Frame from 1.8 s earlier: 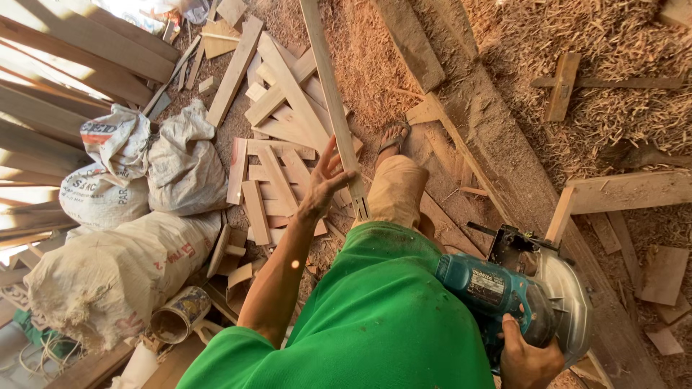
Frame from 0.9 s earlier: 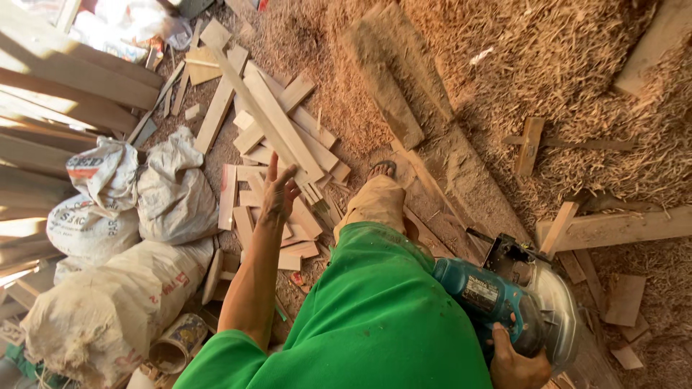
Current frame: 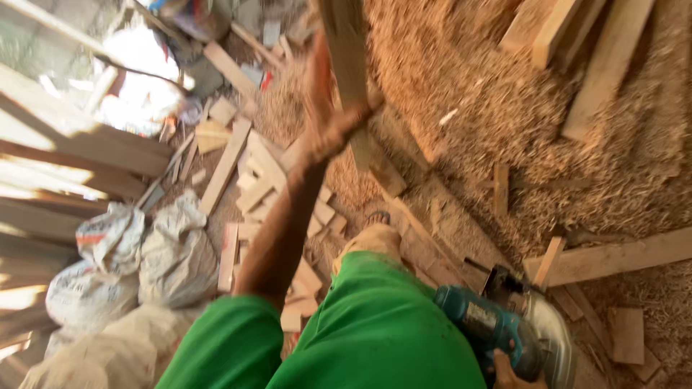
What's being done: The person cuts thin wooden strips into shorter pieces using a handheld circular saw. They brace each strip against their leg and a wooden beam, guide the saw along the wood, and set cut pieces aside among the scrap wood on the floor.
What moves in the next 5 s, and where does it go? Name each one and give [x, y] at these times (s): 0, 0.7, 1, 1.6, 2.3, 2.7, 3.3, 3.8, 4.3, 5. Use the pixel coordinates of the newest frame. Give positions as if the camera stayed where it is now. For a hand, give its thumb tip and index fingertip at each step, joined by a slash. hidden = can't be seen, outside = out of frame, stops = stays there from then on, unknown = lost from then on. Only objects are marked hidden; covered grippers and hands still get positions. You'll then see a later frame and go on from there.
teal circular saw with guide fence: [514, 330] [525, 361] [520, 387] outside [521, 382] [447, 313] [431, 298] [416, 291] [406, 281] [405, 282]
pale wooden strip with slotted ends: [348, 70] [382, 103] [384, 180] [389, 236] [394, 223] stops
left hand: [372, 105]/[317, 28] [419, 177]/[370, 91] [417, 231]/[384, 173] [429, 259]/[404, 232] [429, 247]/[399, 206] [399, 255]/[393, 251] [381, 250]/[372, 252] [370, 242]/[368, 241] [362, 236]/[362, 233] [361, 238]/[356, 237]
right hand: [497, 345]/[518, 326] [500, 354]/[518, 349] outside outside outside [448, 366]/[456, 338] [422, 354]/[432, 322] [413, 351]/[421, 319] [414, 340]/[416, 325] [417, 339]/[420, 325]

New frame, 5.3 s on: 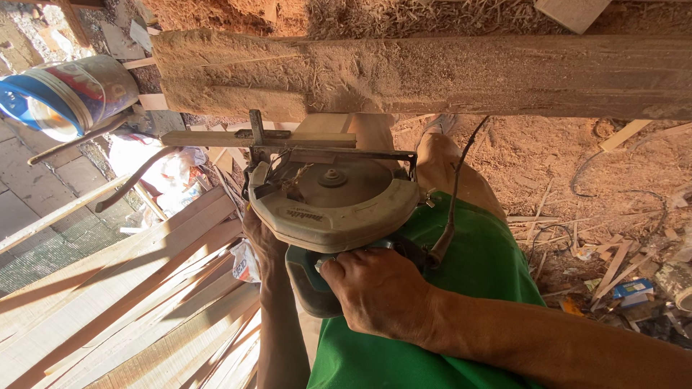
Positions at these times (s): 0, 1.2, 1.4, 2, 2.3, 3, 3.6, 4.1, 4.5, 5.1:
teal circular saw with guide fence: [330, 207] [308, 202] [318, 237] [597, 279] [655, 261] [618, 266] [628, 281] [648, 277] [575, 266] [474, 216]
pale wooden strip with slotted ends: [322, 124] [322, 124] [322, 124] [387, 140] [407, 163] [421, 189] [408, 157] [377, 131] [366, 128] [366, 128]
left hand: [272, 198]/[274, 192] [268, 198]/[261, 190] [247, 240]/[242, 236] [378, 173]/[381, 158] [448, 221]/[415, 199] [464, 280]/[425, 245] [408, 204]/[425, 196] [390, 169]/[394, 164] [362, 204]/[329, 186] [384, 201]/[384, 200]
right hand: [342, 287]/[338, 277] [329, 291]/[325, 273] [376, 316]/[367, 301] [586, 333]/[597, 303] [650, 300]/[673, 284] [612, 303]/[632, 292] [614, 315]/[631, 306] [626, 321]/[639, 302] [578, 339]/[575, 307] [494, 307]/[477, 273]

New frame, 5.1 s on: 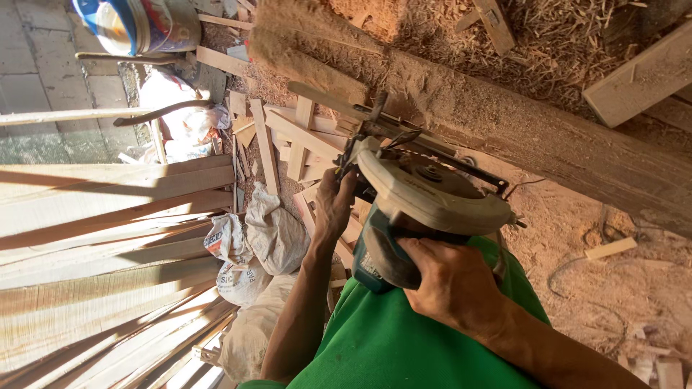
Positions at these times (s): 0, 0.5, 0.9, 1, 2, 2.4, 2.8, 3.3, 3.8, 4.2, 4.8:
teal circular saw with guide fence: [419, 203] [391, 192] [372, 185] [364, 183] [313, 156] [271, 134] [281, 179] [559, 251] [587, 315] [555, 300] [566, 287]
pale wooden strip with slotted ends: [363, 124] [363, 124] [363, 124] [363, 124] [363, 124] [363, 124] [363, 124] [385, 112] [356, 153] [336, 156] [325, 156]
left hand: [351, 172]/[352, 176] [324, 166]/[331, 164] [307, 160]/[313, 159] [302, 159]/[308, 156] [264, 136]/[269, 132] [258, 155]/[251, 135] [211, 166]/[221, 168] [329, 112]/[373, 114] [353, 192]/[343, 165] [335, 204]/[321, 177] [326, 219]/[317, 189]
right hand: [405, 275]/[401, 238] [385, 260]/[380, 243] [364, 251]/[363, 235] [354, 246]/[355, 230] [289, 217]/[290, 194] [243, 197]/[248, 180] [295, 269]/[283, 227] [545, 294]/[575, 282] [578, 342]/[598, 333] [544, 323]/[558, 312] [552, 309]/[566, 304]

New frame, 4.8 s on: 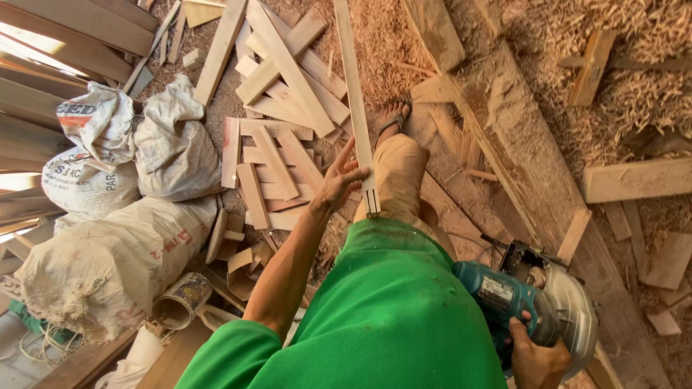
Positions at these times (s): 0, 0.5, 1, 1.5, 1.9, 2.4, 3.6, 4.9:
teal circular saw with guide fence: [532, 308] [530, 304] [515, 307] [496, 309] [499, 308] [488, 300] [472, 294] [505, 261]
pale wooden strip with slotted ends: [356, 103] [319, 85] [289, 92] stops
wide wooden strip: [640, 180] [640, 180] [640, 180] [640, 180] [640, 180] [640, 180] outside outside
cigarette: hidden hidden hidden outside [601, 257] hidden hidden hidden
left hand: [372, 169]/[355, 132] [348, 158]/[322, 121] [451, 253]/[430, 253] outside [573, 296]/[570, 265] outside [593, 212]/[608, 169] [683, 87]/[655, 81]
right hand: [516, 321]/[523, 320] [514, 318]/[521, 316] [496, 319]/[506, 316] [481, 316]/[493, 315] [479, 313]/[491, 310] [470, 306]/[484, 308] [441, 289]/[455, 281] [485, 262]/[494, 263]

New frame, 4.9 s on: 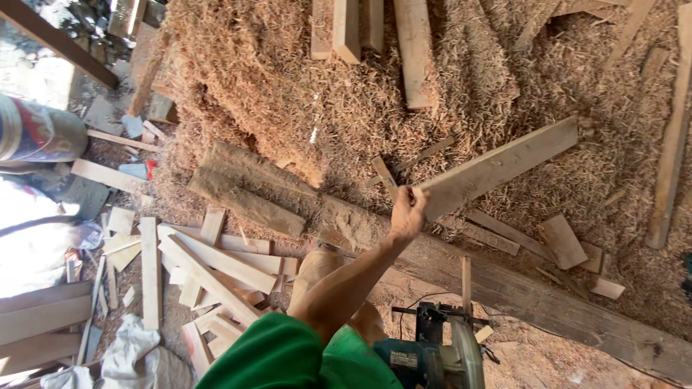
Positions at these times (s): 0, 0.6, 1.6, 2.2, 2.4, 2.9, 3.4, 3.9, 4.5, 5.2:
teal circular saw with guide fence: [438, 354] outside outside [440, 365] [429, 353] [372, 334] [371, 329] [358, 330] [341, 332] [332, 326]
wide wooden strip: [495, 170] [322, 292] [328, 287] [328, 274] [322, 272] [313, 263] stops
left hand: [431, 192]/[421, 190] [202, 330]/[174, 296] [333, 301]/[337, 289] [329, 288]/[335, 271] [321, 285]/[318, 259] [312, 305]/[300, 303] [303, 303]/[299, 307] [290, 303]/[288, 309] [273, 311]/[273, 313] [267, 304]/[268, 305]
right hand: [422, 368]/[433, 360] outside outside outside outside/[426, 378] outside/[374, 373] outside/[366, 367] outside/[354, 370] outside/[346, 384] outside/[331, 374]

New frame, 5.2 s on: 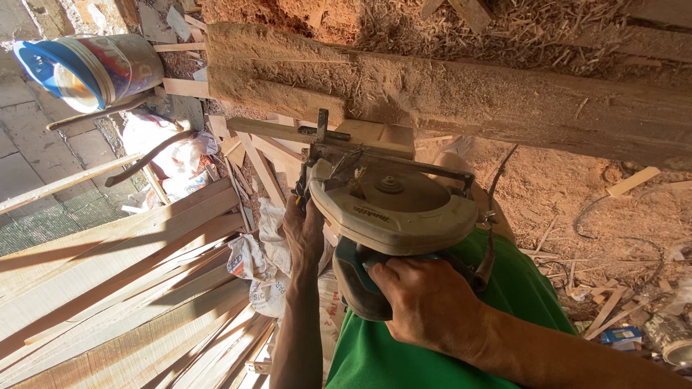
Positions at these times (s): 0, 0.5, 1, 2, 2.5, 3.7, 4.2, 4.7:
teal circular saw with guide fence: [387, 216] [380, 212] [369, 210] [284, 194] [284, 269] [437, 218] [406, 219] [382, 216]
left hand: [313, 197]/[318, 196] [306, 192]/[311, 194] [297, 190]/[302, 193] [225, 184]/[230, 176] [230, 262]/[234, 259] [353, 194]/[354, 192] [329, 201]/[333, 197] [310, 200]/[312, 192]
right hand: [395, 308]/[379, 276] [385, 305]/[367, 269] [372, 302]/[354, 264] [272, 267]/[266, 248] [311, 350]/[301, 332] [436, 305]/[425, 268] [415, 314]/[404, 283] [390, 303]/[381, 283]

